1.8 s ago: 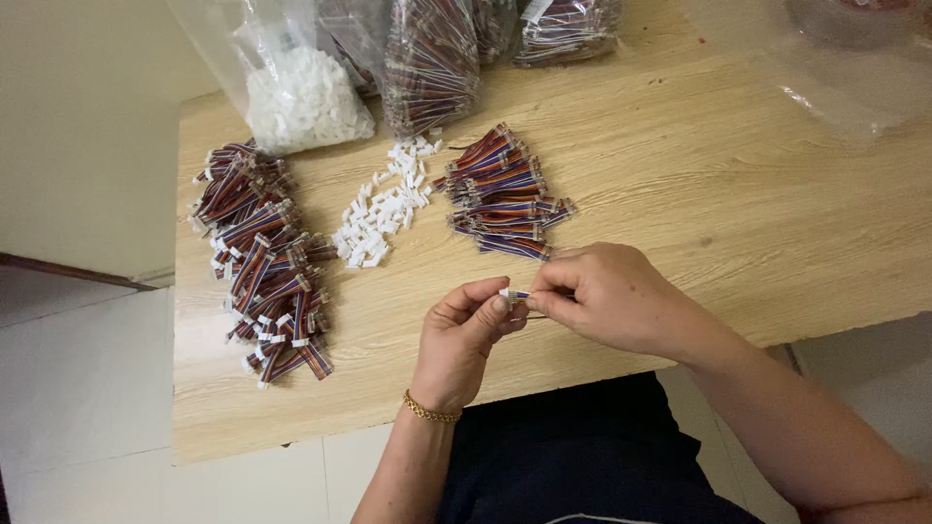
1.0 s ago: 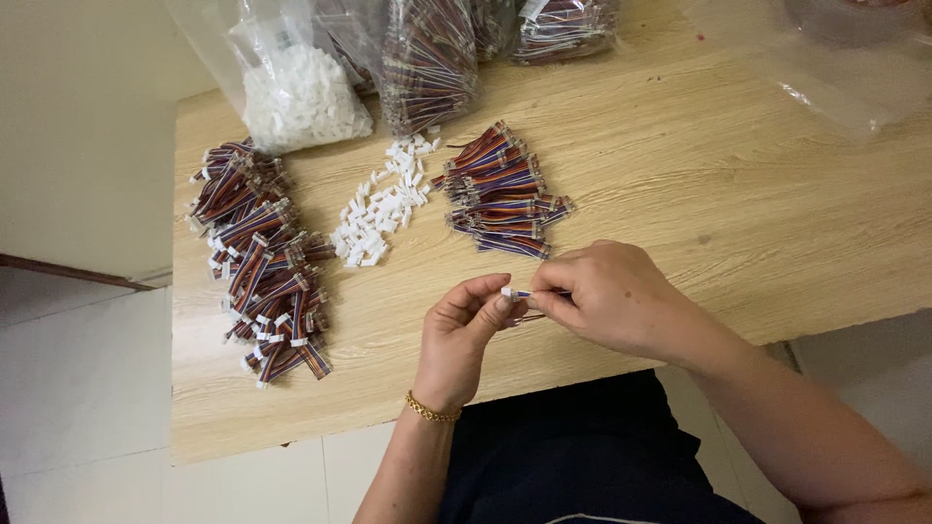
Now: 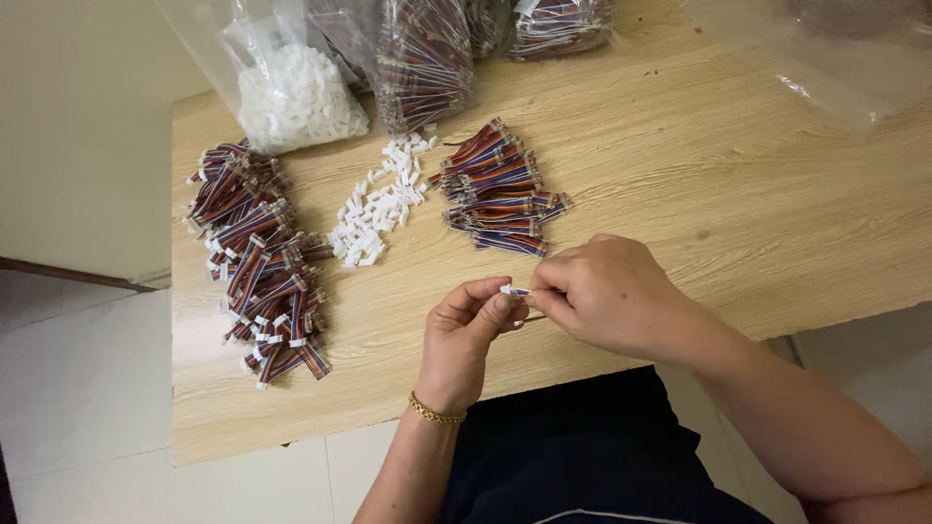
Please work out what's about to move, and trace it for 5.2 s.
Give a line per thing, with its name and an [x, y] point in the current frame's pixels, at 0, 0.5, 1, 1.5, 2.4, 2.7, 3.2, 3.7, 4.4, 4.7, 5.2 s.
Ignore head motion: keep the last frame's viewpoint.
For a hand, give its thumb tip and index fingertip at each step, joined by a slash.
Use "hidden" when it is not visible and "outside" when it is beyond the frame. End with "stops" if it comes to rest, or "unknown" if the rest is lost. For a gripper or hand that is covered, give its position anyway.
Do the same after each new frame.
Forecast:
multicolored ribbon cable: [524, 293] [525, 292] [526, 293] [526, 293] [527, 290] [526, 293] [525, 294] [522, 291] [520, 295] [518, 292] [530, 261]
small white plastic connector: [507, 290] [506, 291] [509, 291] [510, 293] [512, 288] [513, 292] [513, 293] [508, 290] [508, 294] [506, 292] [482, 259]
left hand: [505, 299]/[507, 282] [507, 299]/[508, 282] [512, 300]/[510, 284] [511, 301]/[512, 286] [517, 296]/[515, 281] [516, 301]/[515, 288] [515, 300]/[514, 289] [510, 296]/[511, 285] [515, 301]/[514, 288] [510, 300]/[509, 286] [462, 272]/[478, 264]
right hand: [538, 295]/[562, 301] [537, 289]/[561, 301] [537, 293]/[557, 300] [539, 294]/[559, 302] [532, 284]/[554, 299] [538, 296]/[554, 302] [534, 294]/[550, 300] [527, 291]/[547, 304] [523, 298]/[545, 301] [519, 292]/[538, 302] [551, 277]/[555, 289]

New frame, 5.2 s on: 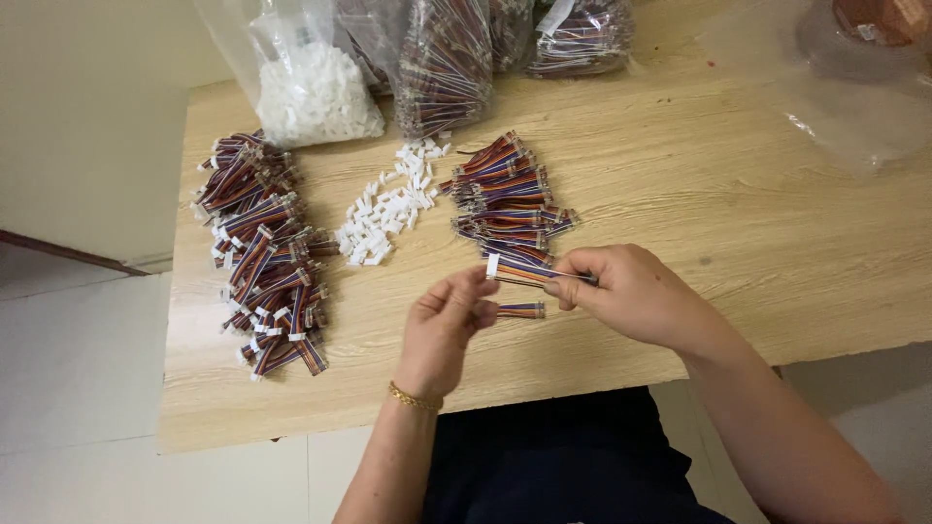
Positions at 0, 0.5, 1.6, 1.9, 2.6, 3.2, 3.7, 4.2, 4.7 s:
multicolored ribbon cable: [539, 272] [534, 281] [525, 290] [526, 292] [524, 307] stops
small white plastic connector: [492, 266] [483, 271] [501, 281] [504, 282] [499, 302] stops
left hand: [470, 278]/[485, 271] [505, 288]/[510, 297] [502, 294]/[512, 297] [495, 291]/[503, 292] [495, 295]/[501, 286] [492, 296]/[502, 287] [491, 297]/[502, 290] [496, 298]/[503, 289] [500, 301]/[504, 291]
right hand: [559, 289]/[561, 301] [548, 302]/[554, 307] [528, 295]/[542, 302] [521, 301]/[533, 311] [529, 330]/[543, 333] [528, 315]/[544, 322] [530, 312]/[547, 319] [532, 310]/[548, 320] [530, 304]/[549, 315]

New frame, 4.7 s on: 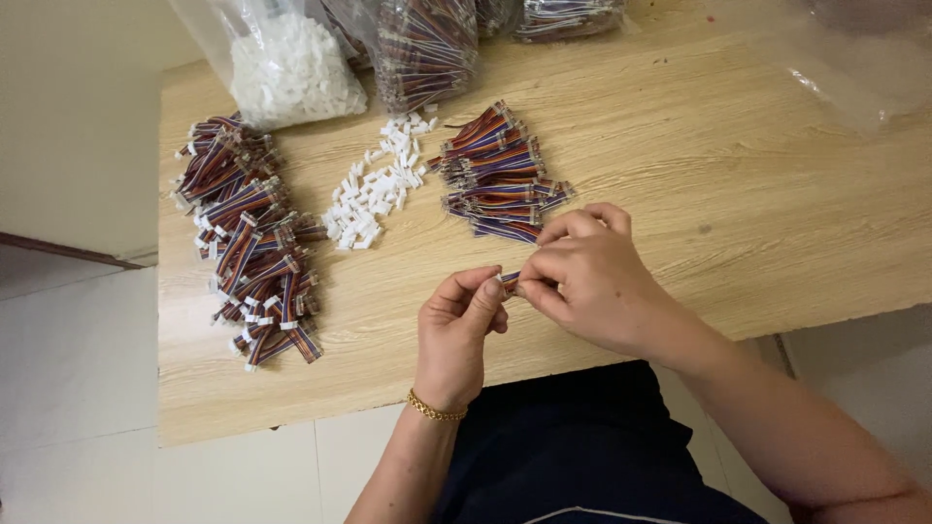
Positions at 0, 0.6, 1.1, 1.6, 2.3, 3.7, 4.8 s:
multicolored ribbon cable: [514, 281] [510, 281] [505, 284] [495, 286] [496, 283] [515, 286] [515, 286]
small white plastic connector: [498, 279] [496, 276] [466, 282] [454, 276] hidden hidden hidden
multicolored ribbon cable: hidden hidden hidden hidden [505, 185] [518, 266] [518, 263]
left hand: [492, 281]/[497, 270] [493, 279]/[497, 268] [466, 279]/[463, 269] [452, 277]/[452, 270] [455, 279]/[458, 267] [518, 279]/[529, 277] [506, 277]/[519, 284]
right hand: [523, 283]/[543, 293] [516, 284]/[530, 292] [579, 253]/[566, 239] [535, 222]/[546, 212] [529, 181]/[528, 181] [530, 241]/[521, 239] [534, 232]/[527, 227]

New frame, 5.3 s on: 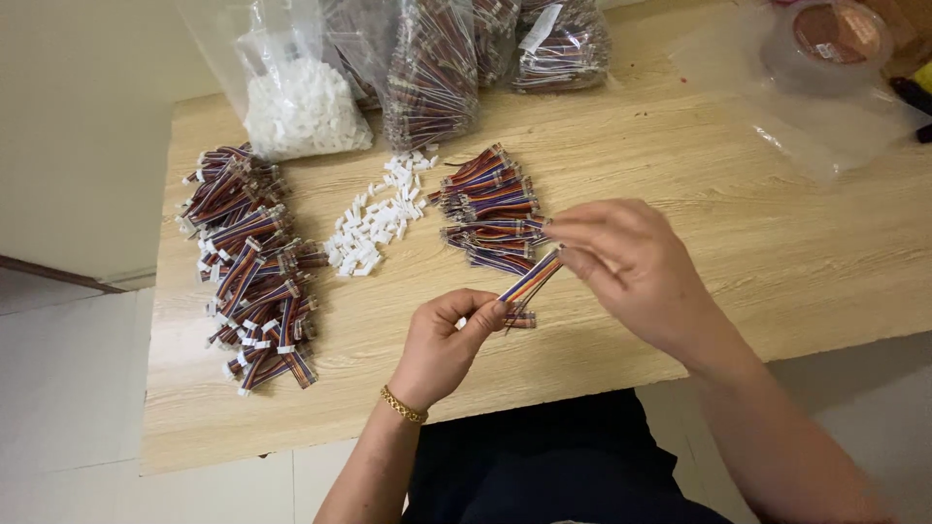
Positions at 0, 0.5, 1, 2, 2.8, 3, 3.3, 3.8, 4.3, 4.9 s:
multicolored ribbon cable: [530, 281] [514, 308] [513, 318] [489, 298] [502, 258] [505, 267] [510, 289] [511, 314] stops
small white plastic connector: hidden hidden hidden hidden hidden [430, 254] [478, 290] [489, 312] stops
left hand: [511, 304]/[515, 309] [509, 312]/[513, 313] [506, 318]/[512, 316] [486, 300]/[484, 299] [415, 242]/[413, 234] [432, 256]/[436, 246] [471, 291]/[476, 278] [482, 315]/[488, 295] stops
right hand: [563, 247]/[542, 224] [518, 308]/[525, 309] [516, 317]/[523, 319] [489, 298]/[499, 305] [502, 266]/[506, 272] [506, 272]/[511, 280] [513, 294]/[519, 304] [517, 320]/[526, 333] [522, 326]/[533, 338] [524, 325]/[537, 333]

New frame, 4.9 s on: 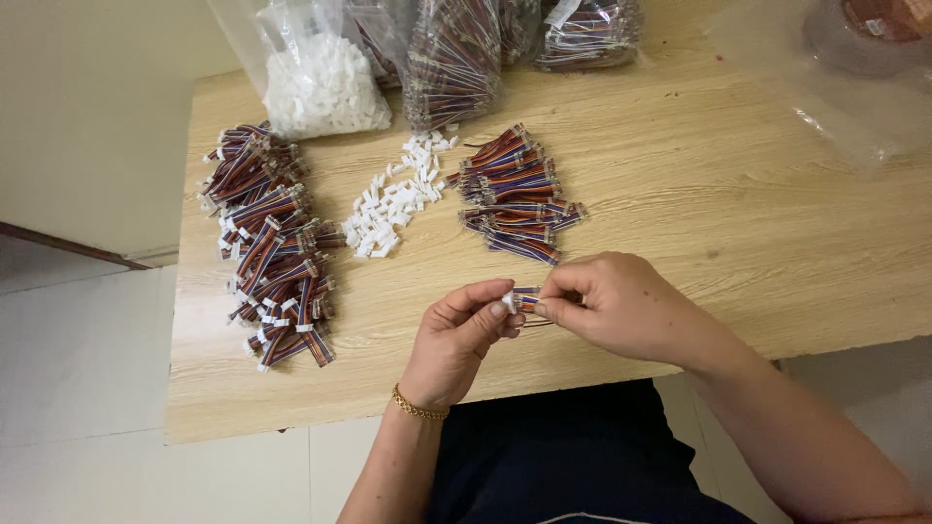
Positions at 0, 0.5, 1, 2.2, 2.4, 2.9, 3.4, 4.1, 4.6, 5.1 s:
right hand: [545, 311]/[558, 319] [541, 307]/[549, 316] [541, 309]/[554, 317] [539, 306]/[550, 314] [538, 305]/[554, 314] [533, 302]/[555, 311] [540, 303]/[550, 312] [534, 296]/[549, 304] [539, 299]/[551, 306] [541, 301]/[548, 306]

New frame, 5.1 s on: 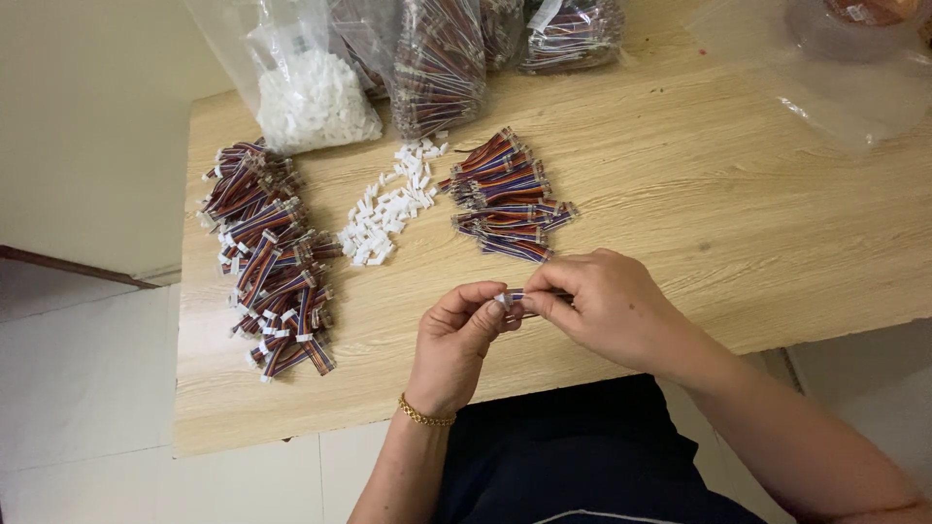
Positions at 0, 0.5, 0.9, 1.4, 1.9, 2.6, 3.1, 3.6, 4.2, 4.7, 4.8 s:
multicolored ribbon cable: [520, 295] [521, 297] [519, 296] [520, 295] [519, 295] [516, 292] [515, 294] [507, 280] [524, 263] [529, 257] [531, 256]
small white plastic connector: [501, 298] [502, 301] [502, 299] [502, 298] [501, 299] [501, 292] [502, 296] [496, 280] [481, 265] [484, 256] [487, 253]
left hand: [498, 304]/[503, 288] [499, 309]/[505, 290] [501, 306]/[508, 289] [502, 305]/[506, 287] [502, 304]/[507, 289] [502, 299]/[506, 285] [501, 302]/[507, 290] [494, 287]/[499, 278] [479, 282]/[493, 279] [488, 282]/[497, 280] [489, 284]/[496, 282]
right hand: [529, 299]/[537, 304] [530, 304]/[544, 309] [531, 302]/[547, 307] [531, 298]/[546, 306] [529, 299]/[544, 308] [520, 298]/[533, 303] [523, 294]/[538, 302] [519, 281]/[523, 285] [545, 261]/[547, 268] [550, 258]/[558, 265] [554, 255]/[557, 264]

